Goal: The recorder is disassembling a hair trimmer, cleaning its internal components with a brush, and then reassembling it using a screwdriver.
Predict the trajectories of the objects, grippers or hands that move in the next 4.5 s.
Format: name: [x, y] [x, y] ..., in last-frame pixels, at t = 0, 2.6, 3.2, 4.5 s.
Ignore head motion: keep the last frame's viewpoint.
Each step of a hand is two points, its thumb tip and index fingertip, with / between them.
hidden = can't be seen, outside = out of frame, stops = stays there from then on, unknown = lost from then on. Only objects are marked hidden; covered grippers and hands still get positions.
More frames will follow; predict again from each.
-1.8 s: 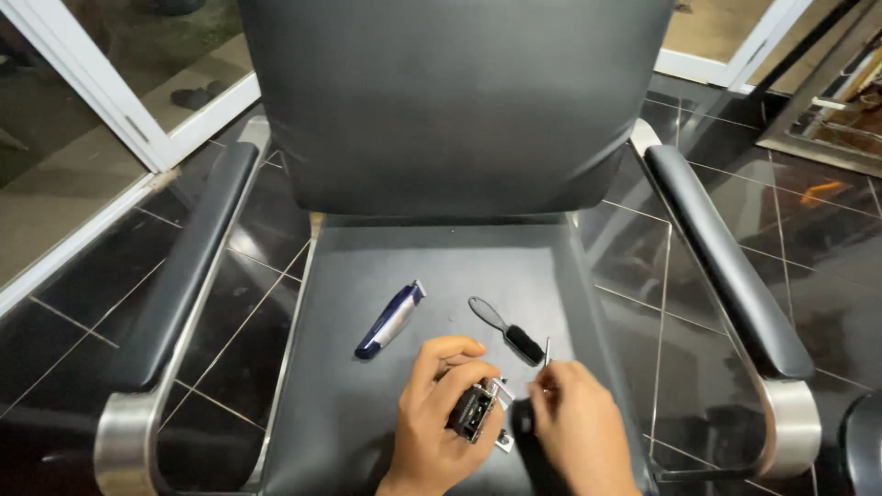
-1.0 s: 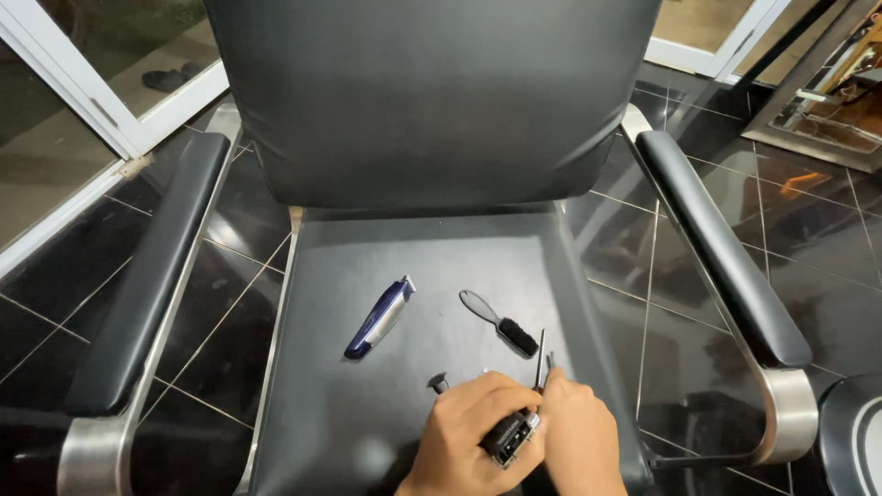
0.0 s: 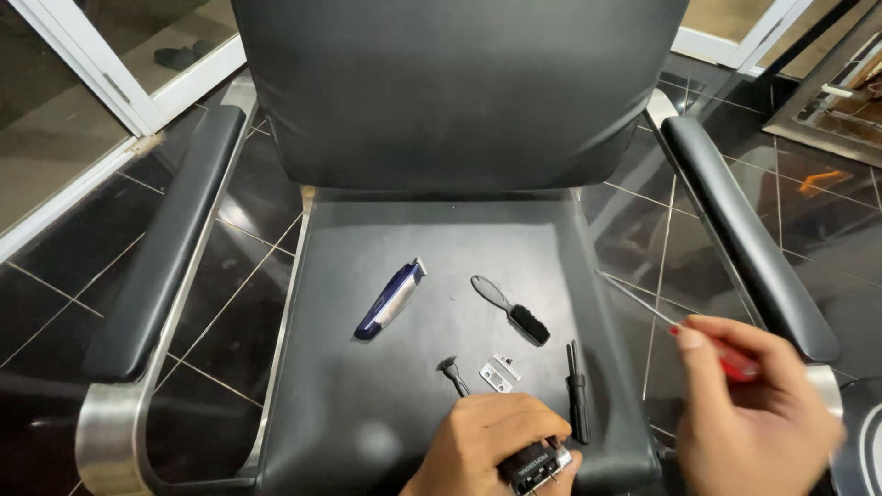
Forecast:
black and silver hair clipper: [533, 466] [549, 483] [557, 484] [565, 477]
red-handled screwdriver: [696, 340] hidden outside outside
left hand: [569, 456]/[555, 436] [575, 477]/[561, 457] [571, 480]/[565, 446] [562, 472]/[578, 435]

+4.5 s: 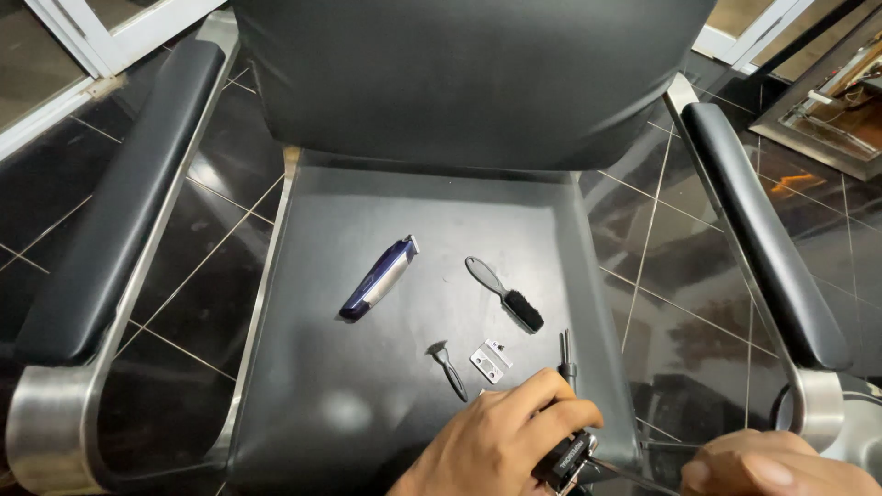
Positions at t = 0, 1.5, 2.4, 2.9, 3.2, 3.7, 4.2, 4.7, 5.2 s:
red-handled screwdriver: [655, 486] [675, 494] [685, 492] [687, 484] [688, 479] [677, 478] [676, 462] [684, 465] [678, 460]
left hand: [564, 456]/[583, 420] [610, 472]/[582, 456] [615, 482]/[591, 457] [614, 487]/[586, 459] [613, 478]/[584, 456] stops
right hand: [742, 495]/[757, 430] outside [765, 484]/[704, 461] [770, 443]/[689, 435] [787, 463]/[770, 447] [763, 452]/[710, 443] [763, 440]/[721, 437] [769, 455]/[748, 441] [755, 447]/[762, 423]

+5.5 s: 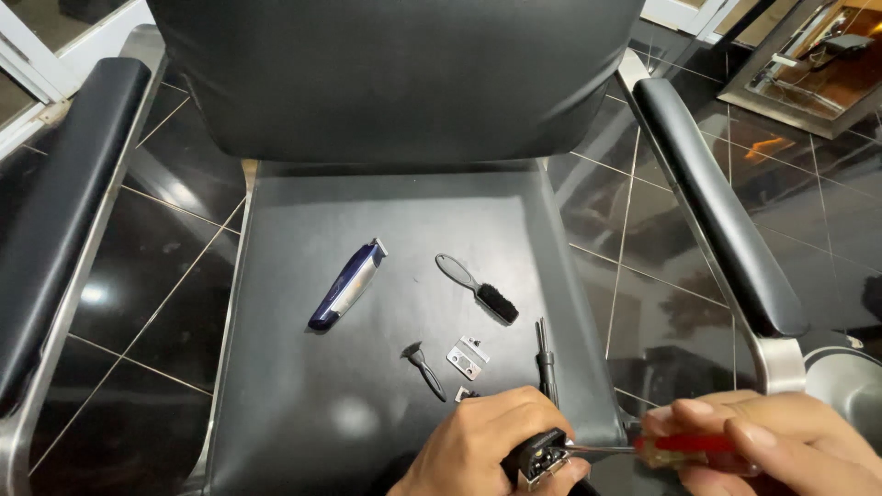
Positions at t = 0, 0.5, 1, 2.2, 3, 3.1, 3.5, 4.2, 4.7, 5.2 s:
black and silver hair clipper: [539, 460] [539, 464] [535, 462] [537, 457] [537, 457] [536, 456] [536, 453] [532, 451] [520, 435] [519, 433]
red-handled screwdriver: [657, 451] [663, 455] [662, 454] [657, 429] [658, 428] [658, 430] [653, 421] [705, 412] hidden hidden
left hand: [579, 462]/[553, 446] [582, 466]/[557, 450] [576, 461]/[551, 446] [572, 460]/[551, 444] [571, 458]/[548, 440] [567, 457]/[551, 442] [567, 457]/[552, 441] [572, 454]/[554, 433] [548, 444]/[537, 412] [538, 459]/[527, 426]
right hand: [742, 428]/[697, 416] [728, 451]/[727, 420] [692, 456]/[740, 415] [711, 427]/[748, 371] [724, 425]/[741, 370] [744, 398]/[710, 372] [679, 422]/[727, 370] [790, 405]/[801, 372] [570, 451]/[573, 429] [556, 447]/[547, 417]

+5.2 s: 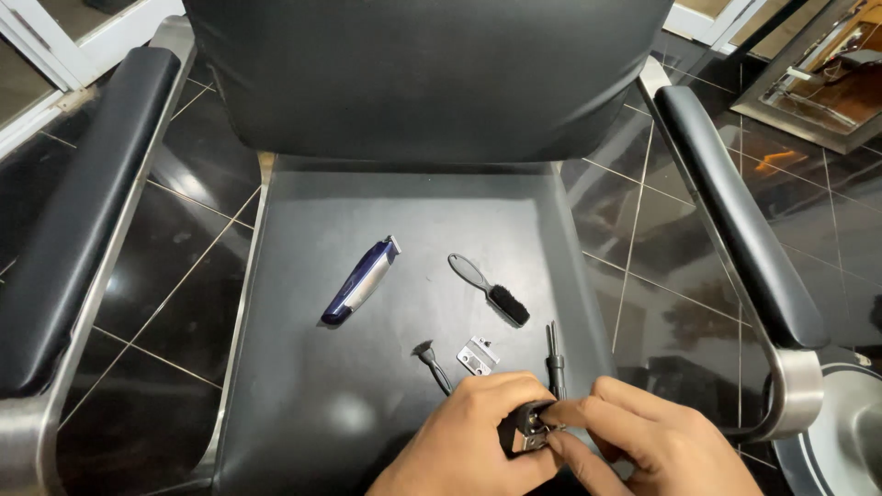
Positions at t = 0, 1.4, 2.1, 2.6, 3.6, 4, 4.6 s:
black and silver hair clipper: [526, 428] [524, 430] [541, 451] stops
red-handled screwdriver: hidden [729, 427] [658, 437] [644, 425] [633, 425] [630, 417] [625, 432]
left hand: [546, 454]/[536, 421] [568, 447]/[553, 433] [569, 469]/[562, 458] [573, 481]/[559, 466] [581, 483]/[568, 469] [578, 476]/[563, 461] [578, 473]/[564, 460]
right hand: [563, 443]/[554, 414] [813, 419]/[795, 381] [695, 411]/[710, 391] [661, 414]/[700, 355] [655, 423]/[703, 384] [641, 420]/[684, 364] [637, 436]/[671, 380]

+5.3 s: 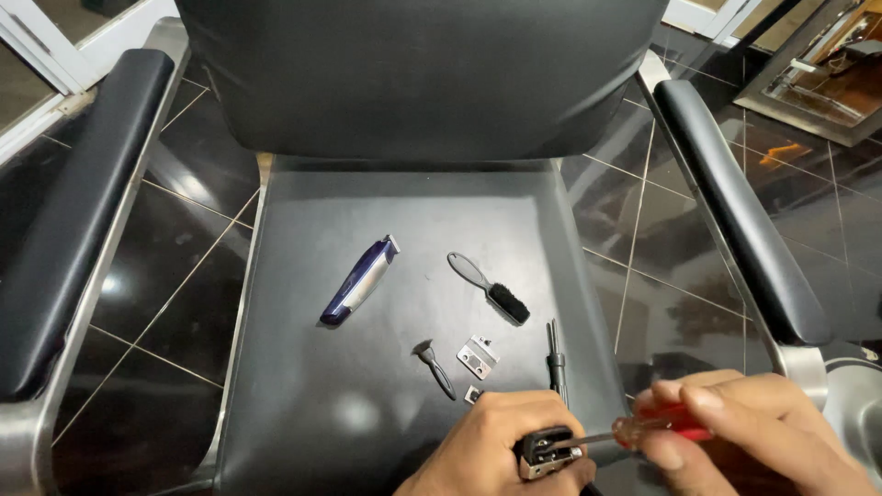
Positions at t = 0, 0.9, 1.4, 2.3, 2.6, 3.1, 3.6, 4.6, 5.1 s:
black and silver hair clipper: [549, 453] [546, 451] [547, 451] [547, 451] [546, 451] [545, 450] [548, 450] [540, 442] [446, 366]
red-handled screwdriver: [635, 433] [633, 430] [637, 420] [636, 404] [637, 413] [636, 402] [639, 407] [731, 409] [526, 399]
left hand: [583, 474]/[565, 464] [581, 472]/[564, 457] [583, 473]/[568, 460] [578, 471]/[560, 465] [579, 473]/[564, 461] [579, 471]/[561, 463] [578, 468]/[564, 459] [575, 456]/[564, 445] [384, 334]/[460, 321]
right hand: [659, 431]/[682, 386] [655, 437]/[691, 388] [664, 411]/[691, 373] [681, 392]/[699, 333] [664, 405]/[686, 356] [683, 399]/[696, 336] [668, 399]/[685, 342] [791, 389]/[802, 344] [468, 428]/[489, 371]

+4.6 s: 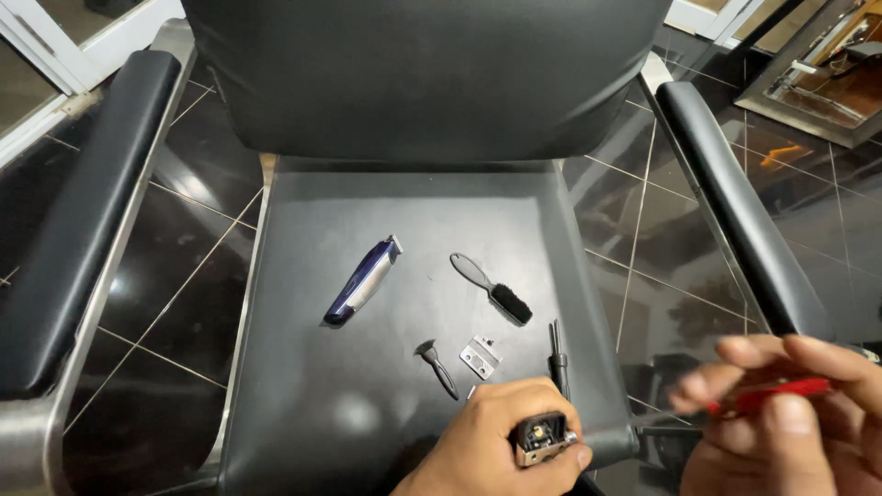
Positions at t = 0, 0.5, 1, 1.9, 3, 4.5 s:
black and silver hair clipper: [543, 440] [451, 364] [479, 358] [510, 340] [533, 328] [475, 377]
red-handled screwdriver: [730, 408] [529, 398] [545, 389] [576, 371] [598, 366] [543, 414]
left hand: [578, 453]/[566, 442] [390, 332]/[465, 320] [399, 316]/[446, 305] [423, 317]/[460, 321] [361, 302]/[398, 303] [522, 374]/[487, 331]
right hand: [789, 389]/[800, 345] [472, 425]/[492, 370] [499, 395]/[503, 344] [512, 356]/[529, 322] [537, 335]/[550, 318] [532, 342]/[517, 372]

